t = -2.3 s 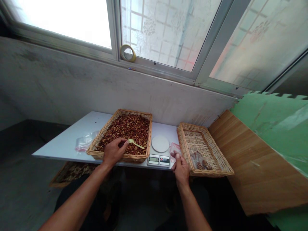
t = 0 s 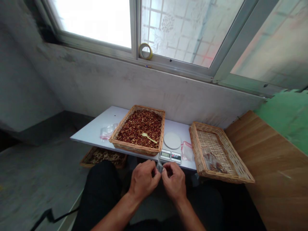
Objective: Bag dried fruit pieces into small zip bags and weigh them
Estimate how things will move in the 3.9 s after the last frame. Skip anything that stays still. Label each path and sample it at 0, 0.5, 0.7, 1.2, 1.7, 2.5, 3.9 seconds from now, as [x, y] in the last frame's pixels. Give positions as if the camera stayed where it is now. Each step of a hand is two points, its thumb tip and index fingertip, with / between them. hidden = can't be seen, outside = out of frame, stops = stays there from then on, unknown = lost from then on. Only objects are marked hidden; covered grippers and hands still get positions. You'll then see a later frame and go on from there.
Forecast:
small clear zip bag: [160, 167] [160, 166] [159, 163] [154, 161] [152, 163] [151, 148] [146, 143]
left hand: [156, 170]/[155, 175] [156, 166]/[154, 170] [155, 164]/[156, 160] [157, 170]/[160, 154] [153, 169]/[156, 154] [138, 148]/[141, 143] [144, 145]/[148, 142]
right hand: [165, 169]/[163, 168] [164, 165]/[162, 166] [162, 162]/[161, 163] [157, 161]/[159, 160] [158, 171]/[152, 163] [161, 160]/[157, 143] [146, 148]/[143, 143]

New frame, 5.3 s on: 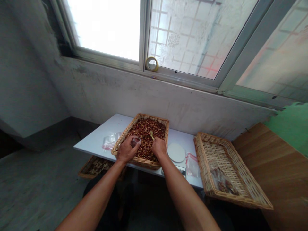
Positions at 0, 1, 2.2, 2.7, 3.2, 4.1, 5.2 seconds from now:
pale yellow plastic spoon: [152, 136] [151, 141] [154, 137] [146, 144] [145, 144] [146, 135] [143, 146]
small clear zip bag: [136, 142] [136, 142] [130, 139] [128, 139] [131, 139] [133, 140] [128, 138]
left hand: [140, 142]/[138, 138] [140, 143]/[138, 138] [134, 136]/[132, 134] [132, 135]/[131, 134] [135, 137]/[133, 135] [139, 141]/[136, 137] [132, 136]/[132, 135]
right hand: [156, 140]/[154, 143] [154, 142]/[151, 145] [158, 141]/[157, 144] [150, 147]/[148, 151] [150, 147]/[147, 151] [152, 142]/[149, 142] [151, 149]/[147, 153]

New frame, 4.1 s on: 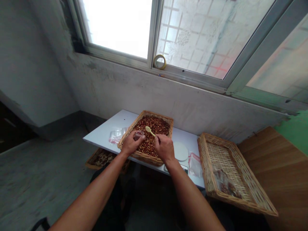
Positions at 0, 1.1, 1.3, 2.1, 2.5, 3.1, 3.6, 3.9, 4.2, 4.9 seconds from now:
pale yellow plastic spoon: [151, 132] [147, 142] [152, 142] [154, 147] stops
small clear zip bag: [138, 136] [133, 133] [137, 136] [147, 142] [165, 140] [180, 151] [180, 151] [180, 151] [180, 151] [215, 156]
left hand: [143, 136]/[141, 132] [137, 132]/[137, 130] [142, 136]/[140, 133] [145, 142]/[145, 141] [146, 142]/[145, 142] stops
right hand: [156, 138]/[154, 138] [154, 145]/[151, 149] [157, 145]/[155, 149] [154, 141]/[153, 138] [172, 141]/[170, 140] [194, 158]/[192, 157] [195, 182]/[193, 182] [196, 174]/[194, 174] [192, 159]/[191, 159] [219, 158]/[218, 159]

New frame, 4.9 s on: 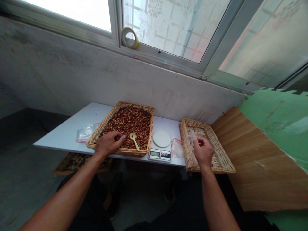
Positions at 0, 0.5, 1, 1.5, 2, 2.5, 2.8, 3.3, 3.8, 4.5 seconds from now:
small clear zip bag: [193, 138] [199, 155] stops
right hand: [195, 140]/[195, 140] [179, 157]/[179, 149] [177, 157]/[175, 153] [176, 154]/[177, 158] [181, 155]/[179, 155] [178, 155]/[177, 156] [182, 155]/[179, 153] [178, 155]/[177, 154] [178, 154]/[177, 153] [182, 156]/[181, 154]

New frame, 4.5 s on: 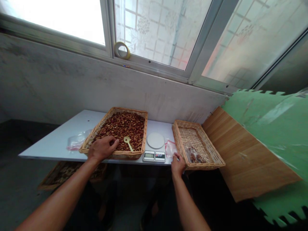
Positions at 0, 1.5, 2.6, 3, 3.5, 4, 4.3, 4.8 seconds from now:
small clear zip bag: [173, 153] [177, 157] [148, 170] [140, 169] [142, 169] [143, 171] [144, 174] [142, 176]
left hand: [119, 140]/[115, 143] [119, 140]/[116, 143] [144, 167]/[143, 170] [143, 172]/[137, 176] [141, 176]/[141, 180] [142, 176]/[143, 175] [141, 179]/[145, 177] [140, 182]/[144, 177]
right hand: [175, 155]/[174, 154] [177, 158]/[176, 156] [149, 178]/[148, 183] [153, 170]/[151, 169] [144, 174]/[144, 176] [146, 175]/[141, 177] [146, 176]/[143, 180] [142, 180]/[141, 181]

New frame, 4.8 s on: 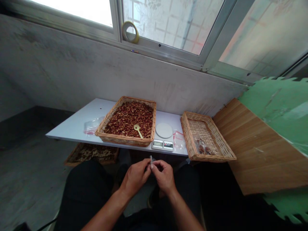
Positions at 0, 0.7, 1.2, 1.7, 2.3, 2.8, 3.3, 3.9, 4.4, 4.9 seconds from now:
small clear zip bag: [152, 162] [151, 160] [149, 159] [149, 160] [147, 160] [147, 161] [144, 161] [142, 162] [142, 156] [145, 155]
left hand: [150, 166]/[153, 163] [146, 160]/[146, 162] [145, 162]/[145, 163] [146, 162]/[146, 161] [148, 163]/[146, 166] [141, 158]/[136, 156] [136, 157]/[138, 161] [145, 168]/[150, 158] [144, 163]/[148, 151] [147, 162]/[148, 144]
right hand: [152, 165]/[151, 165] [156, 162]/[154, 166] [148, 163]/[152, 159] [153, 161]/[152, 159] [152, 164]/[150, 163] [153, 160]/[152, 162] [152, 157]/[152, 161] [148, 162]/[146, 163] [145, 162]/[143, 161] [148, 158]/[146, 159]

